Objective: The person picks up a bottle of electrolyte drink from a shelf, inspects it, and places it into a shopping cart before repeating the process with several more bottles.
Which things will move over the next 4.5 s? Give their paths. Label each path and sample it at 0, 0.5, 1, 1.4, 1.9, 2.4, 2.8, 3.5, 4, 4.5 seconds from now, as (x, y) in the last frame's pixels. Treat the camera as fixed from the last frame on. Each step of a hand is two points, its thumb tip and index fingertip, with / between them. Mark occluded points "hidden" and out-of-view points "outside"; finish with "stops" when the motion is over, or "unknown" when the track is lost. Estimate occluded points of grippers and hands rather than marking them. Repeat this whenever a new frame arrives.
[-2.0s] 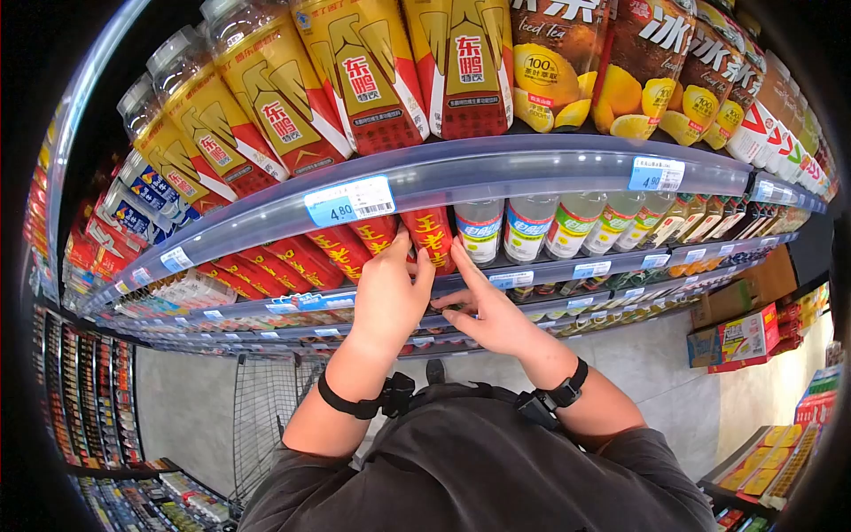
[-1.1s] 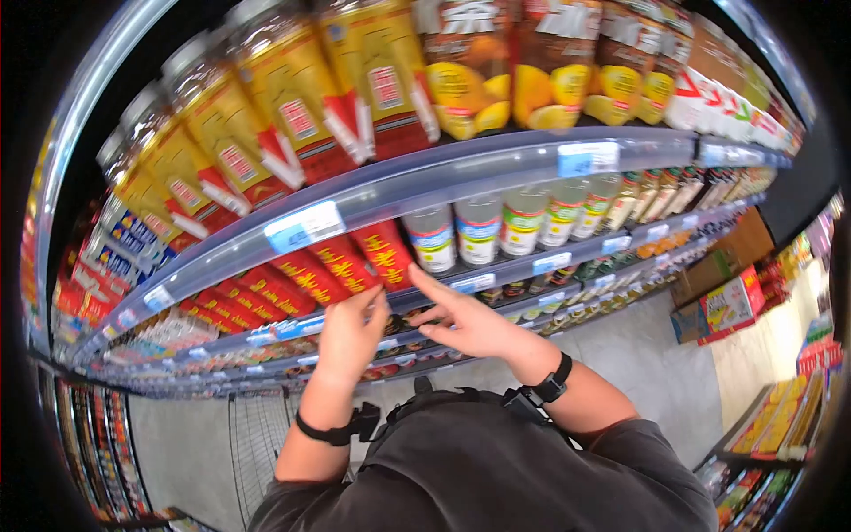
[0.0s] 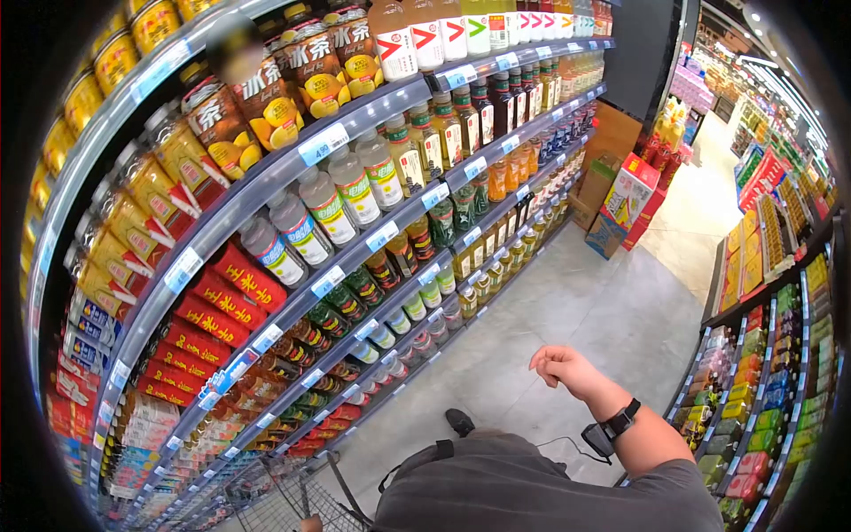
metal wire shopping cart: (293, 503) (297, 507) (302, 511) (383, 509) hidden hidden hidden (416, 521) (352, 522) (359, 514)

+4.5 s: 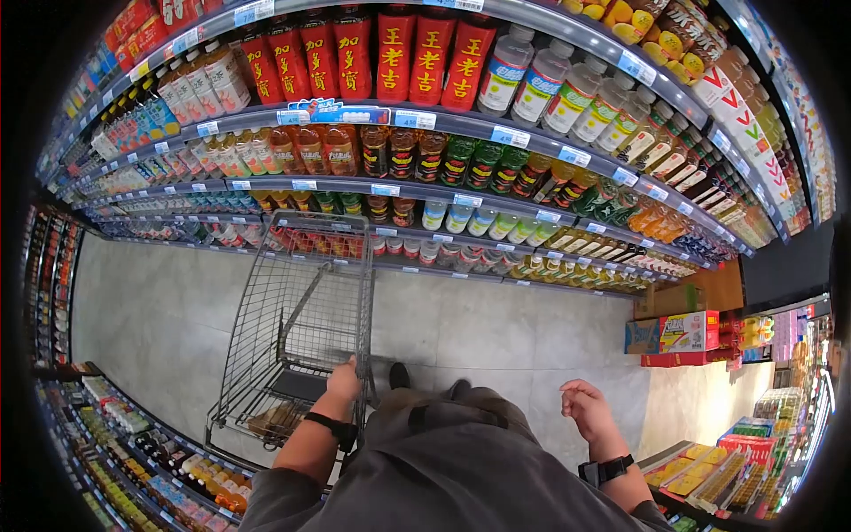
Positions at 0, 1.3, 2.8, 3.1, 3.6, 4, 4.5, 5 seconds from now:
clear electrolyte drink bottle with blue label: (505, 72) (505, 72) (509, 75) (518, 71) (545, 103) (543, 224) (467, 304) (351, 425)
metal wire shopping cart: (300, 332) (322, 328) (318, 351) stops
left hand: (353, 377)/(352, 357) (379, 378)/(379, 363) (521, 73)/(514, 32) (524, 75)/(523, 31) (561, 113)/(571, 73) (574, 216)/(572, 159) (476, 304)/(444, 277) (319, 474)/(302, 469)
right hand: (568, 393)/(564, 390) (622, 287)/(619, 286) (547, 86)/(539, 53) (567, 103)/(550, 61) (599, 145)/(578, 97) (567, 245)/(528, 223) (520, 308)/(482, 299) (381, 379)/(374, 384)

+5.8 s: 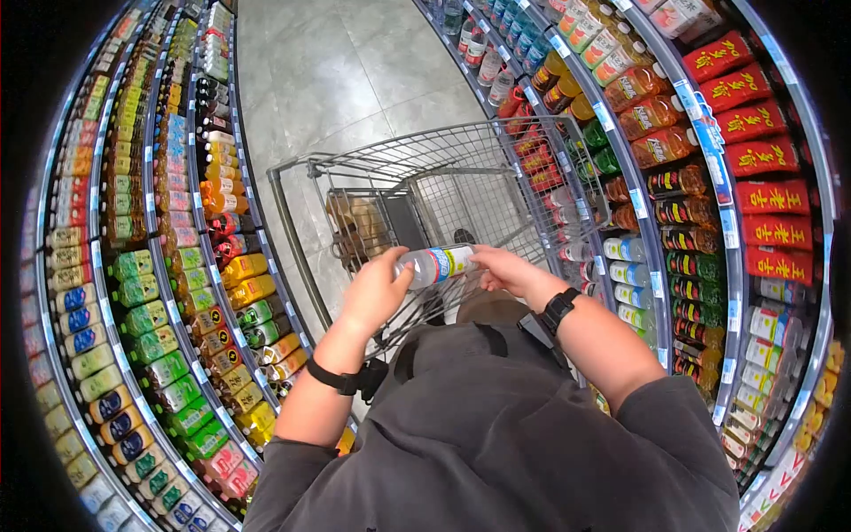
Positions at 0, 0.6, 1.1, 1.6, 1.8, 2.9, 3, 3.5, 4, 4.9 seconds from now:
left hand: (411, 267)/(404, 254) (449, 266)/(440, 256) (450, 275)/(440, 263) (463, 262)/(460, 257) (487, 272)/(490, 254) (401, 426)/(404, 411) (457, 427)/(459, 413) (586, 421)/(585, 410) (637, 494)/(632, 482) (763, 347)/(763, 345)
right hand: (471, 253)/(467, 253) (448, 271)/(445, 272) (449, 277)/(446, 275) (488, 202)/(485, 199) (498, 197)/(489, 193) (623, 483)/(619, 472) (624, 479)/(619, 466) (661, 463)/(660, 453) (647, 511)/(646, 505) (762, 396)/(768, 383)

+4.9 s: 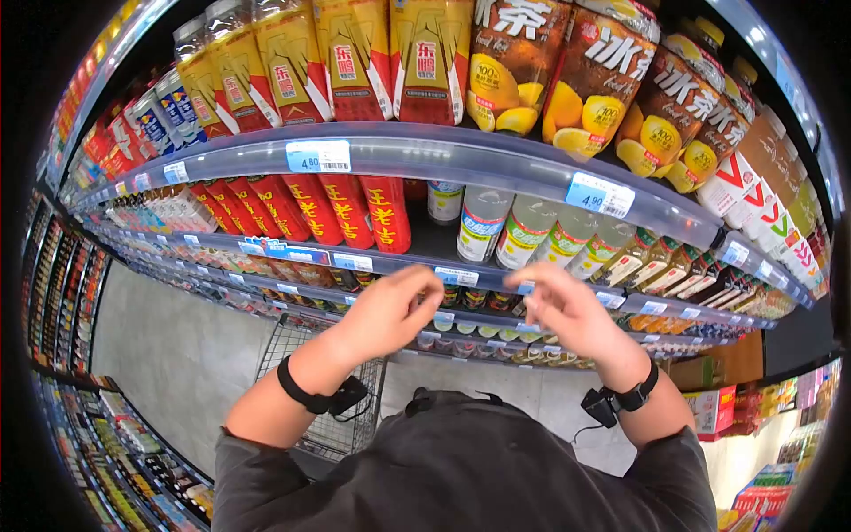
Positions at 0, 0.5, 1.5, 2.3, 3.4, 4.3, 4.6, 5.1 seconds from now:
clear electrolyte drink bottle with blue label: (481, 223) (483, 225) (451, 315) (454, 459) outside (299, 473) (314, 459) (329, 450)
left hand: (437, 302)/(437, 299) (489, 215)/(479, 177) (491, 323)/(479, 289) (450, 468)/(430, 464) outside (290, 482)/(281, 484) (310, 463)/(301, 462) (330, 453)/(326, 456)
right hand: (529, 304)/(513, 288) (501, 245)/(516, 195) (485, 356)/(472, 304) (507, 466)/(480, 448) (319, 520)/(327, 517) (310, 457)/(313, 450) (323, 459)/(323, 453) (331, 455)/(334, 450)

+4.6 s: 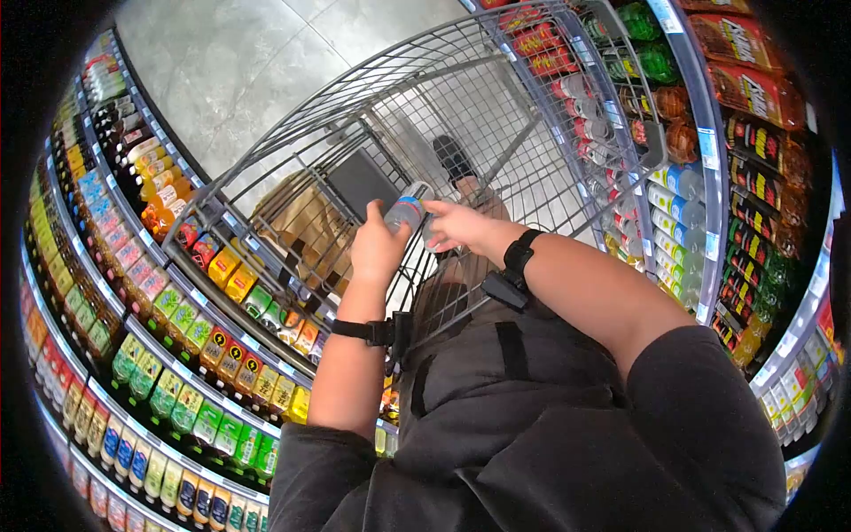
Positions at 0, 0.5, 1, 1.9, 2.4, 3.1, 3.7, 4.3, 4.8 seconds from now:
clear electrolyte drink bottle with blue label: (406, 211) (426, 198) (424, 207) stops
clear electrolyte drink bottle with green label: (800, 391) (800, 391) (800, 391) (800, 391) (800, 391) (800, 391) (800, 391) (800, 391) (813, 378)
left hand: (405, 223)/(379, 205) (429, 208)/(410, 201) (409, 213)/(396, 206) (308, 379)/(304, 364) (365, 389)/(359, 367) (640, 414)/(652, 399) (684, 420)/(694, 408) (762, 417)/(773, 407) (801, 419)/(814, 405)
right hand: (430, 228)/(422, 206) (434, 219)/(430, 200) (455, 213)/(452, 200) (587, 338)/(581, 322) (610, 385)/(607, 371) (638, 424)/(639, 415) (667, 424)/(669, 417) (719, 439)/(727, 429) (768, 459)/(790, 449)

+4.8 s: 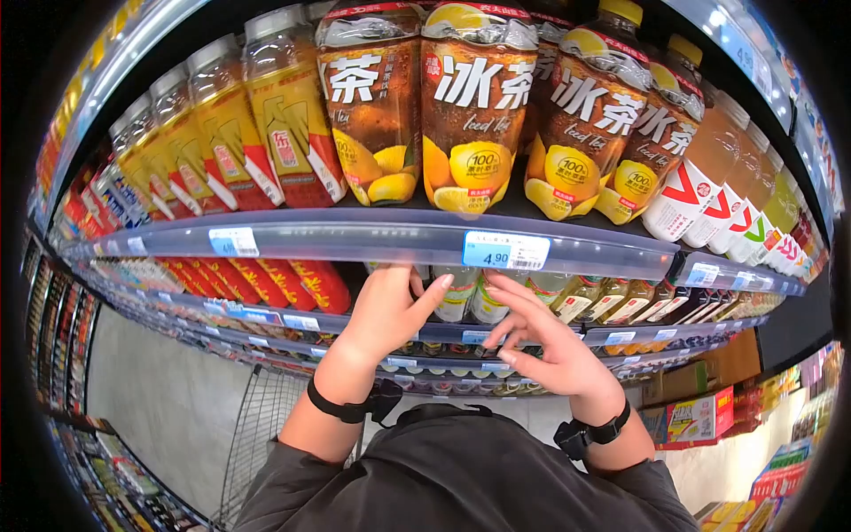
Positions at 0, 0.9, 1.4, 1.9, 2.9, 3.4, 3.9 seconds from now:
clear electrolyte drink bottle with green label: (399, 283) (454, 299) (465, 351) (505, 453) outside outside outside
left hand: (445, 285)/(430, 256) (457, 323)/(448, 264) (472, 386)/(484, 342) (535, 484)/(528, 447) outside outside outside
right hand: (506, 353)/(490, 293) (500, 351)/(480, 298) (536, 406)/(512, 358) (530, 477)/(504, 445) outside outside (254, 528)/(259, 525)

